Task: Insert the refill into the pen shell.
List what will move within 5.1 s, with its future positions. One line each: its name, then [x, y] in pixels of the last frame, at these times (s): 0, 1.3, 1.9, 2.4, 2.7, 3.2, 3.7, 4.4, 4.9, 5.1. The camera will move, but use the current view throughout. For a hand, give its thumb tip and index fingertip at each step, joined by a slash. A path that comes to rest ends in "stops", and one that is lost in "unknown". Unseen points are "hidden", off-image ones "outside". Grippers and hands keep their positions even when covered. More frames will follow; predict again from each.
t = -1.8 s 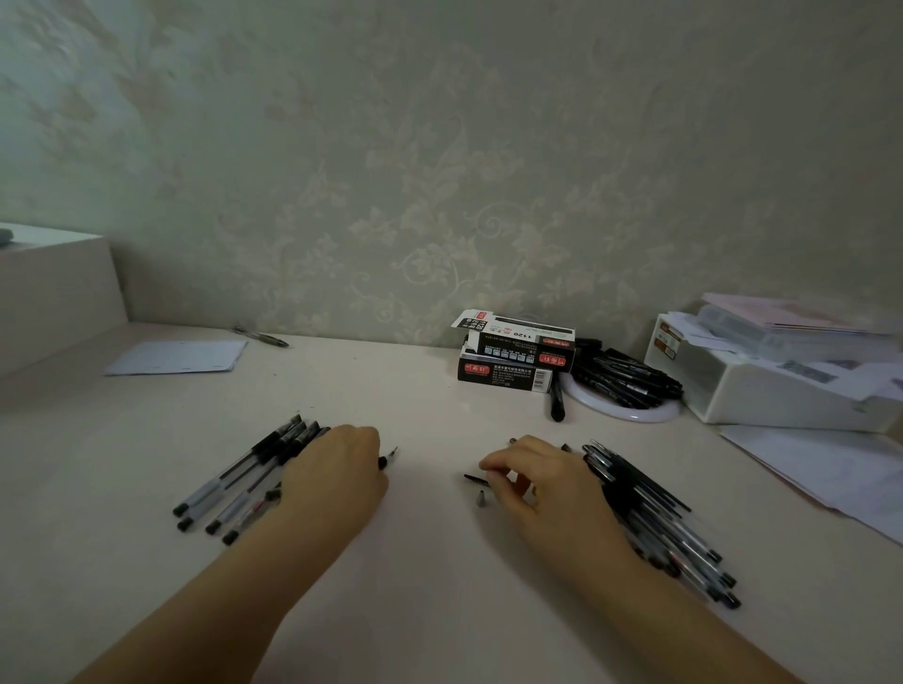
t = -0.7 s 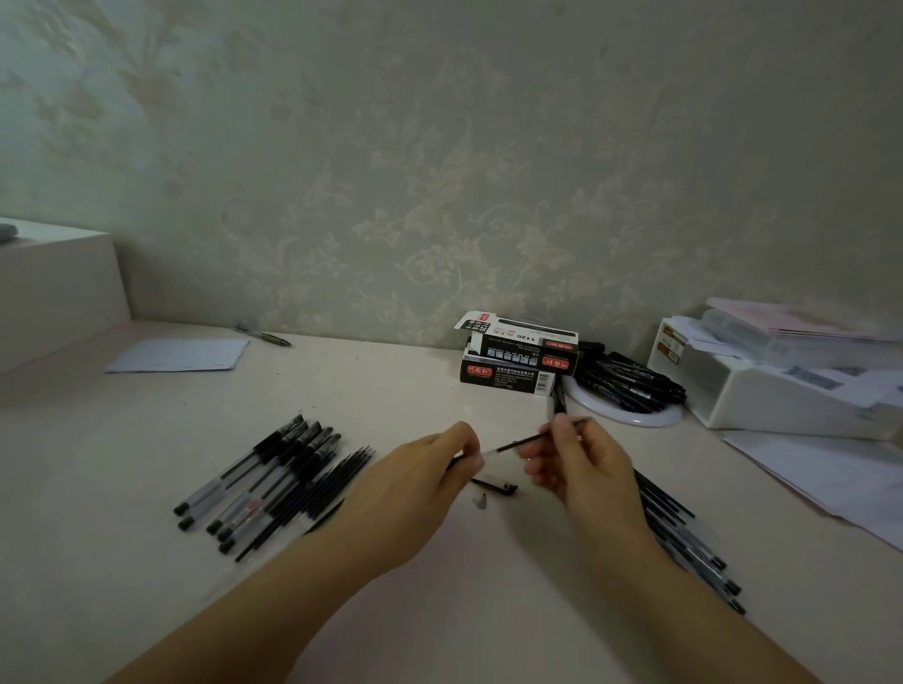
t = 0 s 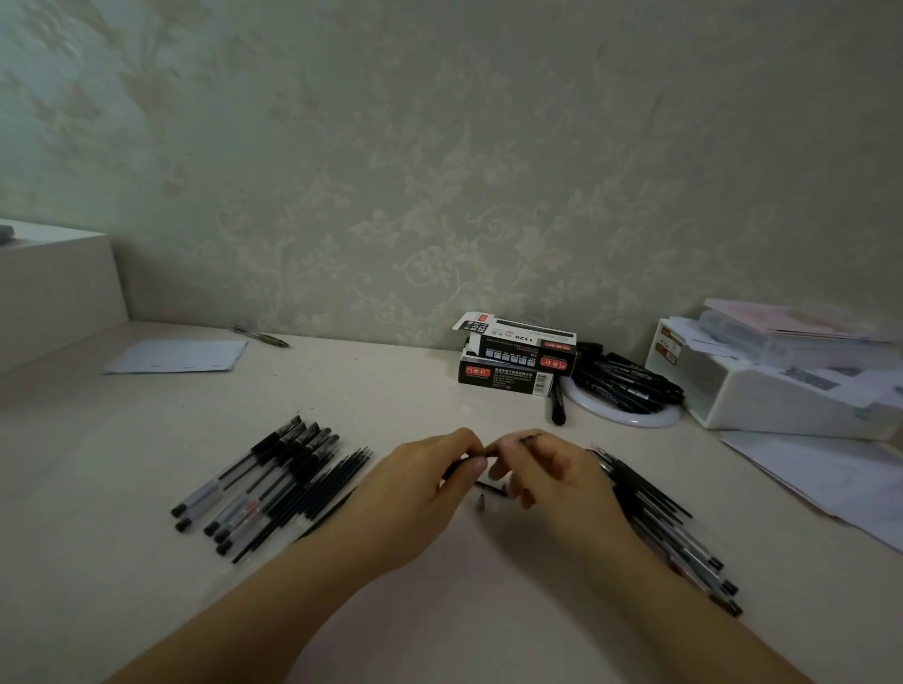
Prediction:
clear pen barrel with black grip: [453, 467] [459, 472] [457, 469] [462, 469] [462, 465] [430, 456] [433, 461] [442, 473] [445, 468] [420, 429]
silver pen tip cone: [480, 503] [491, 471] [485, 469] [495, 468] [495, 468] [471, 453] [466, 463] hidden hidden hidden
pen cap with black clip: [491, 488] [491, 488] [491, 488] [491, 488] [491, 488] [492, 487] [495, 466] [476, 477] [478, 468] [463, 417]
left hand: [483, 457]/[483, 472] [484, 470]/[489, 471] [481, 471]/[486, 468] [488, 472]/[486, 467] [489, 469]/[486, 468] [456, 450]/[461, 452] [457, 458]/[463, 456] [475, 475]/[464, 472] [479, 469]/[469, 461] [442, 427]/[441, 421]
right hand: [501, 443]/[487, 452] [494, 455]/[492, 490] [485, 462]/[486, 471] [497, 449]/[492, 482] [496, 453]/[496, 488] [484, 482]/[479, 475] [490, 469]/[483, 468] [483, 478]/[475, 475] [486, 472]/[476, 464] [485, 462]/[487, 424]

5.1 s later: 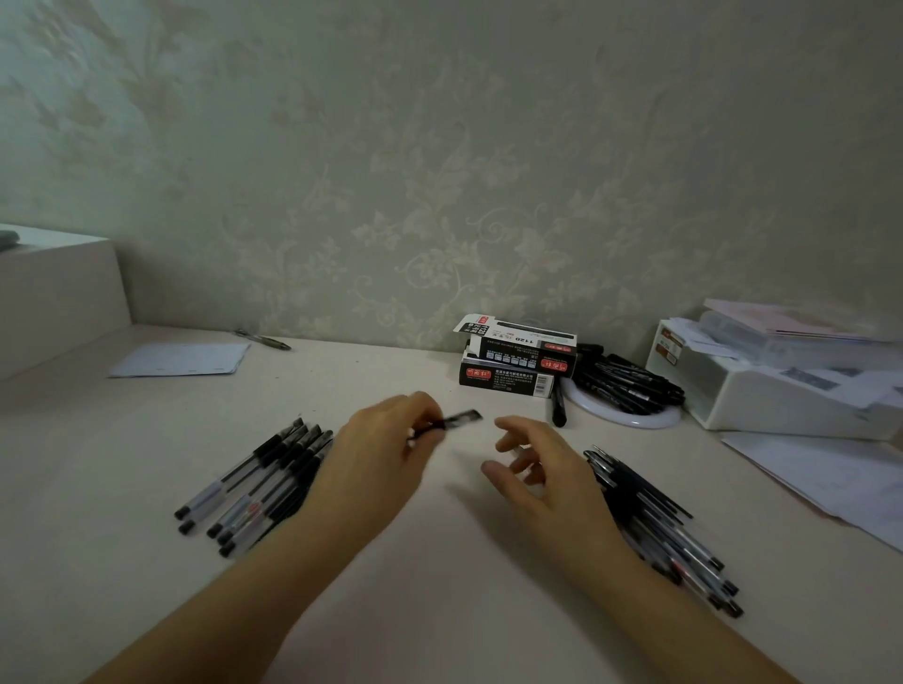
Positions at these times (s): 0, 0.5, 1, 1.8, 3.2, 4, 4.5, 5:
clear pen barrel with black grip: [420, 432] [297, 439] hidden hidden hidden hidden hidden hidden
pen cap with black clip: [463, 419] [324, 428] hidden hidden hidden hidden hidden hidden
clear pen barrel with black grip: hidden hidden [561, 472] [462, 496] [441, 462] [462, 472] stops
pen cap with black clip: hidden hidden [536, 457] [490, 426] [477, 495] [485, 487] stops
silver pen tip cone: hidden hidden hidden hidden [467, 457] [493, 468] [493, 464] [491, 471]
left hand: [443, 429]/[442, 423] [300, 438]/[304, 434] [356, 418]/[345, 409] [483, 445]/[492, 456] [452, 456]/[447, 459] [473, 460]/[477, 477] [474, 458]/[478, 472] [477, 463]/[484, 473]
right hand: [486, 464]/[488, 426] [498, 471]/[488, 450] [544, 467]/[558, 467] [474, 465]/[467, 483] [489, 492]/[494, 490] [484, 476]/[484, 463] [484, 469]/[481, 446] [491, 461]/[485, 467]

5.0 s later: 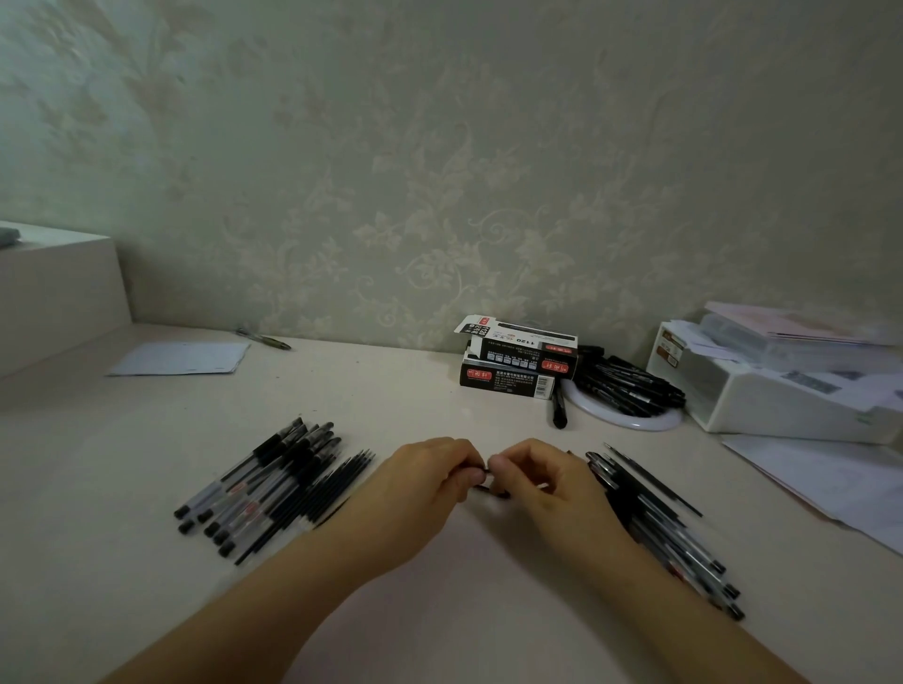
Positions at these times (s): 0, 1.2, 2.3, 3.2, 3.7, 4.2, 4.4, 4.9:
clear pen barrel with black grip: [467, 471] [454, 452] [443, 445] [421, 453] [361, 436] [380, 473] [391, 463] [452, 452]
silver pen tip cone: [492, 472] hidden [486, 505] stops
black ink refill: hidden [509, 442] [490, 427] [622, 454] [660, 482] stops
black ink refill: [346, 502] [346, 502] [346, 502] [346, 502] [346, 502] [348, 529] [349, 540] [467, 505]
left hand: [478, 464]/[485, 474] [457, 439]/[496, 433] [444, 437]/[475, 424] [440, 449]/[441, 439] [372, 439]/[354, 446] [372, 466]/[357, 474] [396, 459]/[371, 471] [480, 443]/[474, 457]
right hand: [493, 462]/[486, 469] [552, 422]/[540, 431] [478, 488]/[481, 470] [630, 456]/[623, 474] [558, 448]/[551, 454] [514, 465]/[508, 468] [509, 462]/[500, 465] [464, 490]/[459, 498]

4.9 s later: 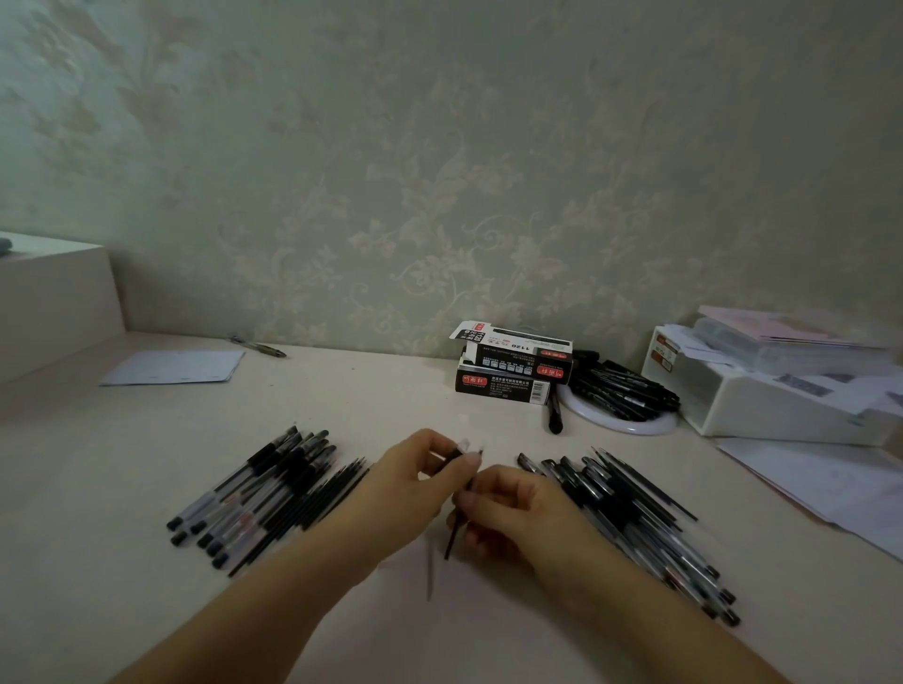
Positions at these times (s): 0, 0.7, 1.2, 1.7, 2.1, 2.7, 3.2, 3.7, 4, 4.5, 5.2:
clear pen barrel with black grip: [447, 460] [463, 468] [468, 470] [465, 475] [465, 483] [462, 482] [459, 482] [456, 487] [455, 485] [454, 485] [427, 470]
silver pen tip cone: [481, 512] [481, 512] [481, 512] [476, 515] [510, 462] [483, 476] [487, 481] [490, 485] [488, 483] [486, 483] [464, 464]
black ink refill: [459, 515] [542, 443] [540, 442] [484, 463] [484, 475] hidden hidden hidden hidden hidden hidden
left hand: [475, 450]/[469, 464] [464, 456]/[485, 458] [468, 459]/[490, 460] [470, 458]/[480, 453] [471, 468]/[490, 472] [475, 473]/[486, 473] [480, 482]/[487, 484] [486, 490]/[489, 489] [484, 488]/[482, 484] [484, 487]/[482, 485] [451, 467]/[453, 469]
right hand: [459, 497]/[455, 506] [546, 435]/[534, 438] [547, 433]/[532, 436] [465, 511]/[470, 488] [513, 460]/[509, 457] [489, 483]/[486, 475] [488, 483]/[484, 479] [488, 466]/[496, 503] [488, 464]/[486, 490] [487, 474]/[486, 493] [472, 497]/[471, 483]

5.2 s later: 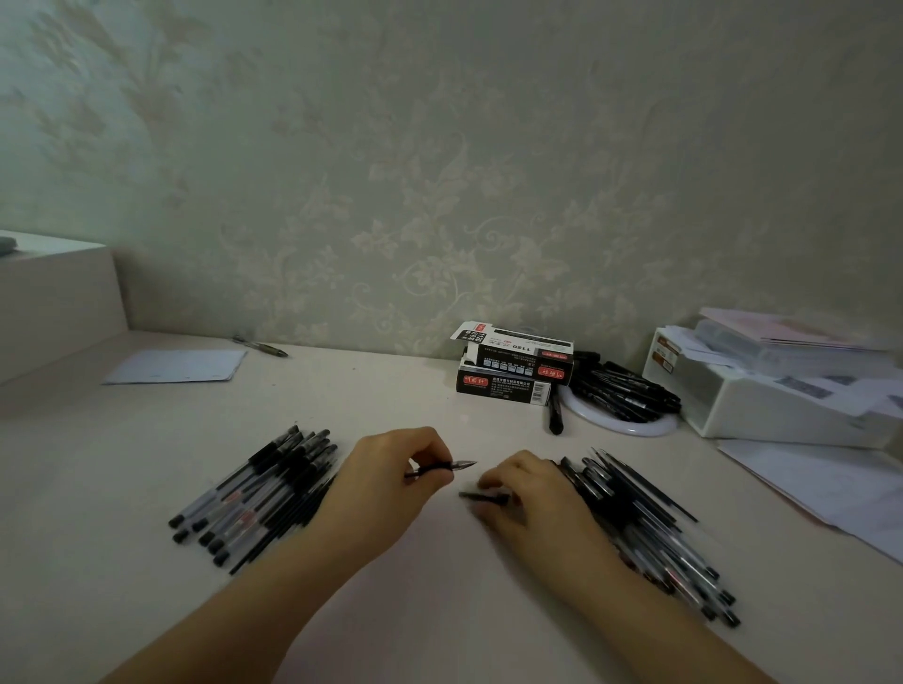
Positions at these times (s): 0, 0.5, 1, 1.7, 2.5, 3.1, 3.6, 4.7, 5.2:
clear pen barrel with black grip: [427, 470] [437, 480] [448, 494] [446, 472] [291, 437] hidden hidden hidden hidden
pen cap with black clip: [485, 496] [490, 480] [481, 493] [485, 465] [313, 426] hidden hidden hidden hidden
clear pen barrel with black grip: hidden hidden hidden hidden hidden [546, 493] [449, 527] [439, 468] [443, 485]
pen cap with black clip: hidden hidden hidden hidden hidden [519, 471] [478, 451] [494, 460] [492, 479]
silver pen tip cone: hidden hidden hidden hidden hidden hidden hidden [459, 458] [469, 481]
left hand: [451, 467]/[454, 469] [459, 481]/[462, 481] [467, 499]/[467, 495] [467, 471]/[463, 469] [292, 434]/[289, 437] [400, 455]/[398, 459] [465, 466]/[480, 474] [471, 459]/[449, 457] [463, 480]/[458, 478]
right hand: [472, 497]/[472, 483] [485, 483]/[473, 474] [480, 486]/[479, 498] [480, 471]/[475, 466] [485, 476]/[480, 472] [528, 474]/[542, 482] [472, 481]/[461, 503] [494, 465]/[499, 466] [492, 463]/[486, 477]

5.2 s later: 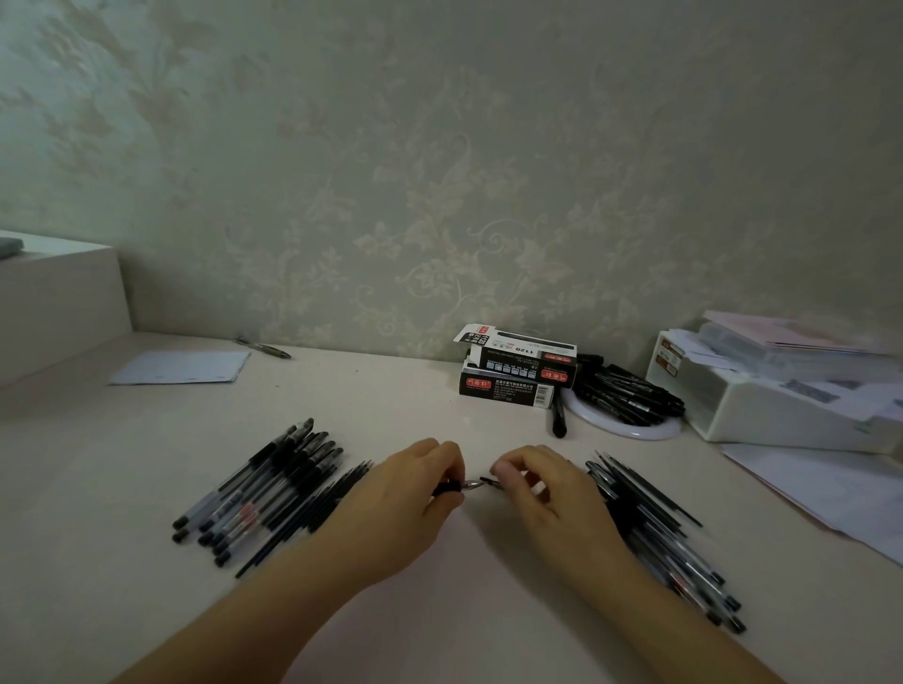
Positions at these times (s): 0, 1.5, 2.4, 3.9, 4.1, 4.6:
clear pen barrel with black grip: [446, 488] [459, 489] [461, 486] [459, 477] [459, 474] [434, 471]
silver pen tip cone: [473, 484] [484, 484] [490, 481] hidden [503, 503] [503, 503]
black ink refill: hidden hidden hidden [500, 457] [507, 451] [601, 458]
left hand: [466, 483]/[462, 481] [478, 494]/[470, 487] [482, 485]/[494, 476] [477, 469]/[515, 439] [475, 467]/[507, 432] [457, 466]/[466, 451]
right hand: [495, 466]/[489, 480] [488, 476]/[480, 490] [488, 486]/[487, 480] [500, 464]/[487, 461] [535, 436]/[518, 436] [608, 457]/[597, 464]

